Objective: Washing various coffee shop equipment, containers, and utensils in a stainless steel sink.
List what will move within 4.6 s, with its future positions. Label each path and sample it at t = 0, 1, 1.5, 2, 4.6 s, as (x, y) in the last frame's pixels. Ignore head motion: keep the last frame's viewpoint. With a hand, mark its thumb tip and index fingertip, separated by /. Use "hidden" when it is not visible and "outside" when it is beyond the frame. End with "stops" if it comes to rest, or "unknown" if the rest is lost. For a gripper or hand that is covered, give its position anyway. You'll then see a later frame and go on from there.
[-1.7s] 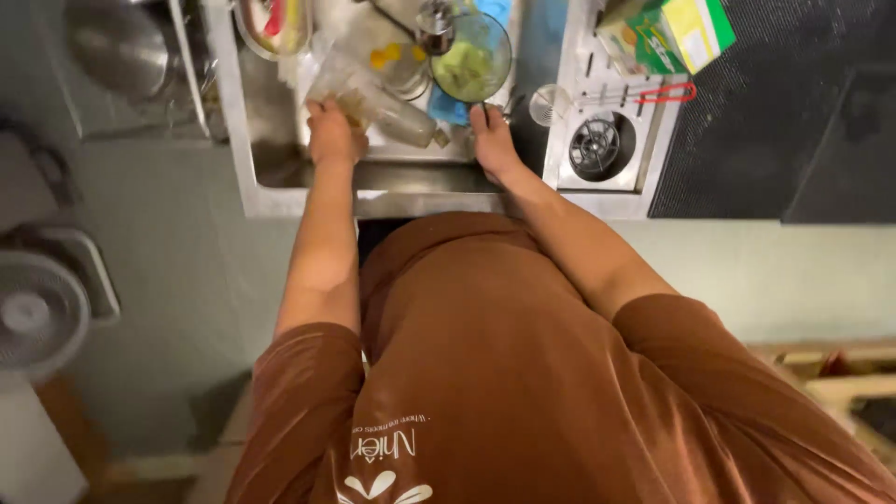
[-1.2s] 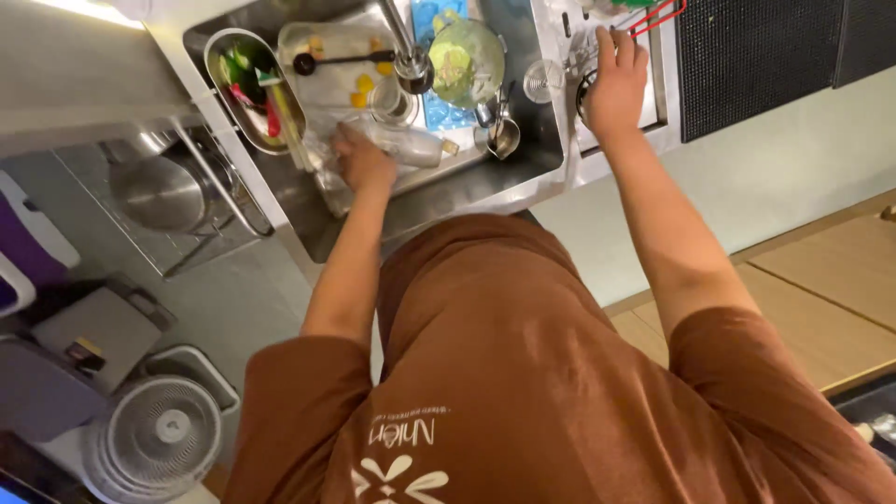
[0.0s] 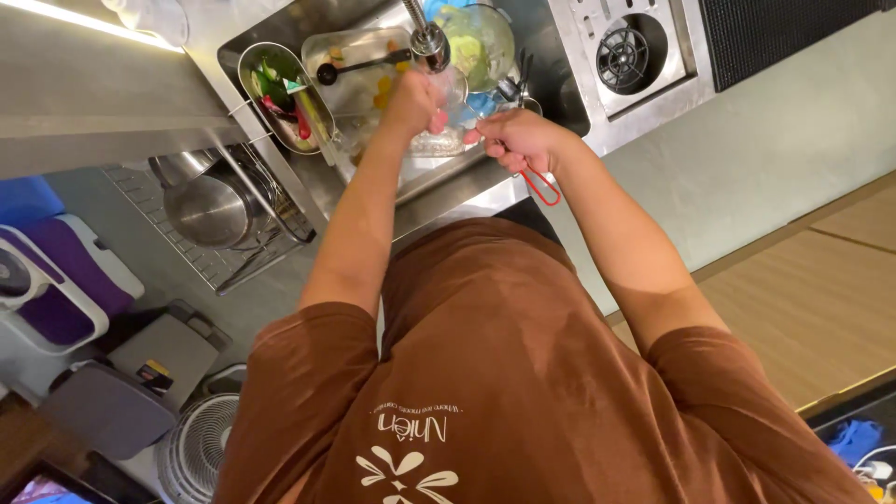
red-handled mesh strainer: (487, 137) (477, 95) (405, 123) hidden hidden
left hand: (438, 87)/(442, 103) (464, 70)/(465, 97) (400, 99)/(421, 114) (484, 115)/(459, 120) (502, 102)/(496, 103)
right hand: (479, 128)/(469, 140) (519, 73)/(509, 59) unknown

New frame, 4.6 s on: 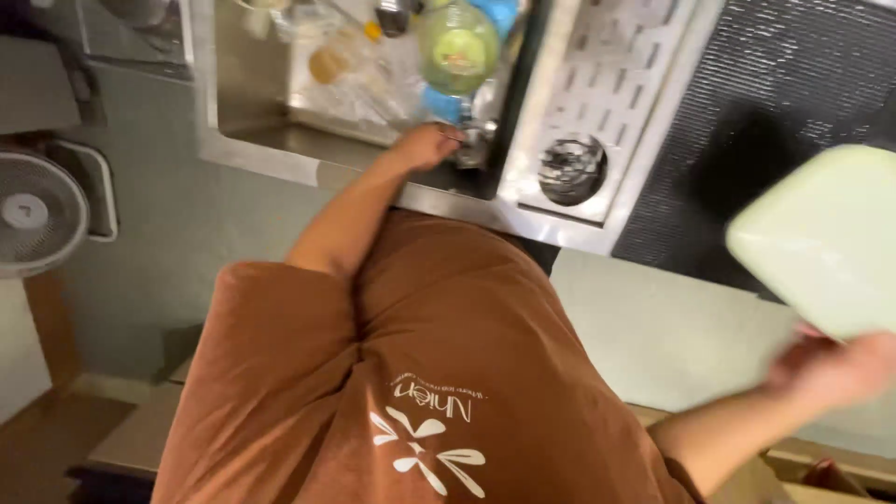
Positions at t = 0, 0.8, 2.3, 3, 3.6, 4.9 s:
pale green plastic lid: (823, 241) (333, 71) (271, 28) stops
thin metal bar spoon: hidden hidden (367, 180) (424, 153) (420, 145) (402, 143)
left hand: (453, 148)/(451, 145) (308, 97)/(313, 83) (382, 41)/(414, 62) (412, 70)/(423, 69) (416, 72)/(425, 96) (399, 46)/(410, 54)
right hand: (858, 332)/(851, 318) (515, 69)/(530, 77) (375, 166)/(374, 152) (410, 163)/(413, 143) (401, 160)/(403, 144) (391, 161)/(390, 145)

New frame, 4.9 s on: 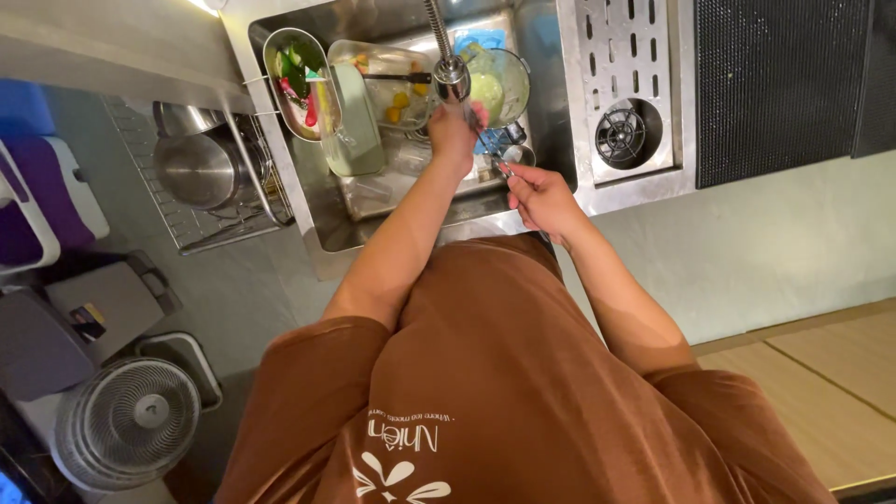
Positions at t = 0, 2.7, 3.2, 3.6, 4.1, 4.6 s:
clear blender jar with black handle: (497, 87) (430, 120) (399, 130) (403, 93) (403, 95) (401, 129)
flexible chrome faucet sprayer: (451, 78) (451, 78) (394, 83) (390, 68) (412, 68) (430, 56)
left hand: (457, 94)/(468, 96) (429, 155)/(431, 178) (408, 156)/(419, 181) (415, 120)/(422, 144) (420, 124)/(425, 148) (429, 104)/(410, 129)
right hand: (511, 179)/(499, 169) outside (388, 69)/(409, 74) (378, 61)/(394, 67) (399, 59)/(416, 62) (416, 50)/(425, 42)

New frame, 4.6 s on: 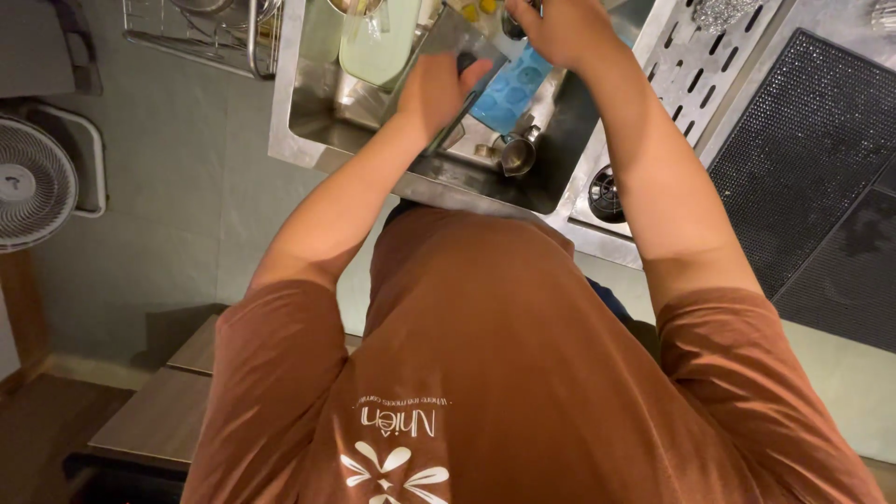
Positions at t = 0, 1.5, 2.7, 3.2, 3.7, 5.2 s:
clear blender jar with black handle: (448, 73) (463, 52) (399, 108) (396, 88) (420, 103) (460, 110)
flexible chrome faucet sprayer: (519, 20) (467, 24) (505, 33) stops
left hand: (488, 66)/(454, 77) (473, 107)/(478, 104) (485, 88)/(446, 103) (436, 108)/(399, 121) (429, 156)/(396, 131) (441, 164)/(446, 156)
right hand: (510, 4)/(522, 2) (471, 19)/(466, 10) unknown

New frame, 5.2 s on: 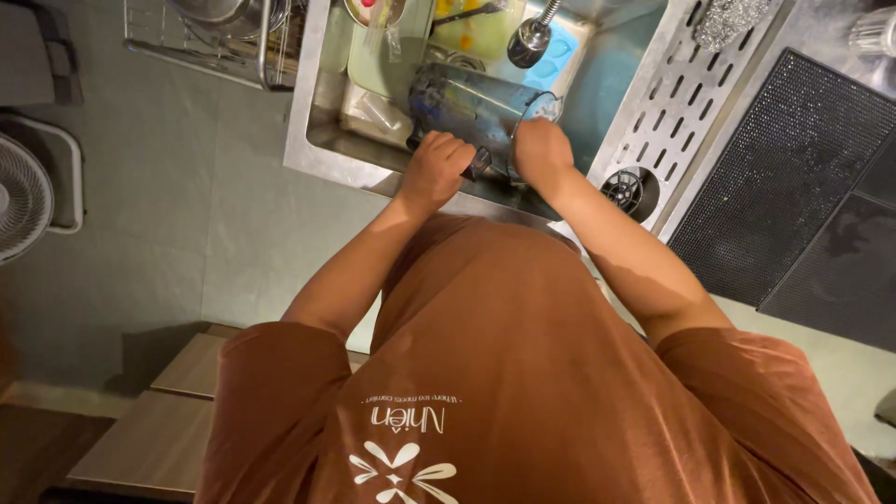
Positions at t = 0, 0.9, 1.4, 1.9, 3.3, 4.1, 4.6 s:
clear blender jar with black handle: (480, 115) (455, 108) (467, 90) (462, 69) (512, 55) (435, 111) (434, 99)
left hand: (460, 168)/(465, 160) (460, 150)/(434, 137) (465, 131)/(442, 108) (470, 113)/(443, 102) (510, 91)/(490, 94) (501, 119)/(494, 115) (479, 123)/(466, 112)
right hand: (525, 142)/(523, 139) (594, 147)/(559, 133) (546, 87)/(565, 112) (528, 60)/(523, 45) (551, 80)/(557, 56) (585, 85)/(572, 102) (531, 84)/(513, 77)

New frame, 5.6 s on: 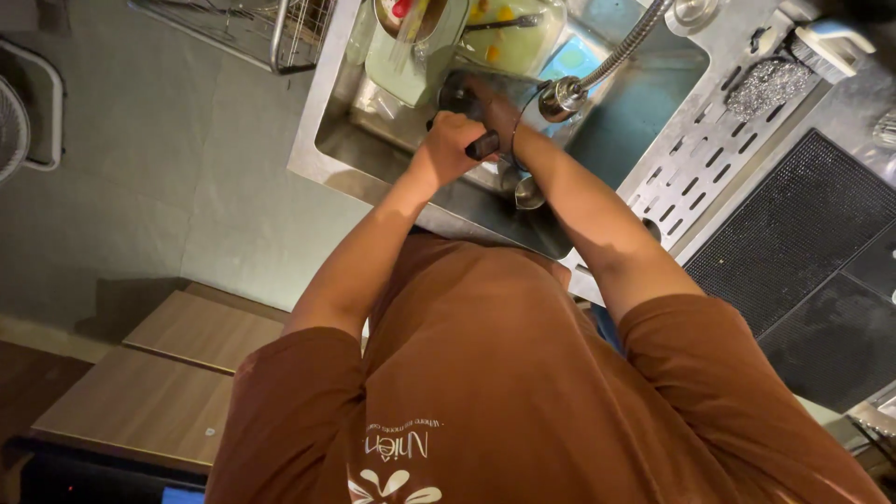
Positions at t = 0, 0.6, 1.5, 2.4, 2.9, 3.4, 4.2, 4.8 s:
clear blender jar with black handle: (490, 115) (488, 111) (496, 113) (518, 134) (499, 143) (500, 161) (495, 171) (462, 165)
left hand: (498, 161)/(480, 147) (505, 149)/(494, 141) (503, 156)/(484, 134) (484, 108)/(489, 105) (333, 151)/(334, 134) (226, 2)/outside outside outside
right hand: (465, 134)/(451, 89) (539, 124)/(514, 113) (548, 129)/(557, 111) (499, 178)/(509, 173) (506, 176)/(502, 162) (559, 165)/(549, 169) (503, 144)/(483, 121) (467, 107)/(437, 116)

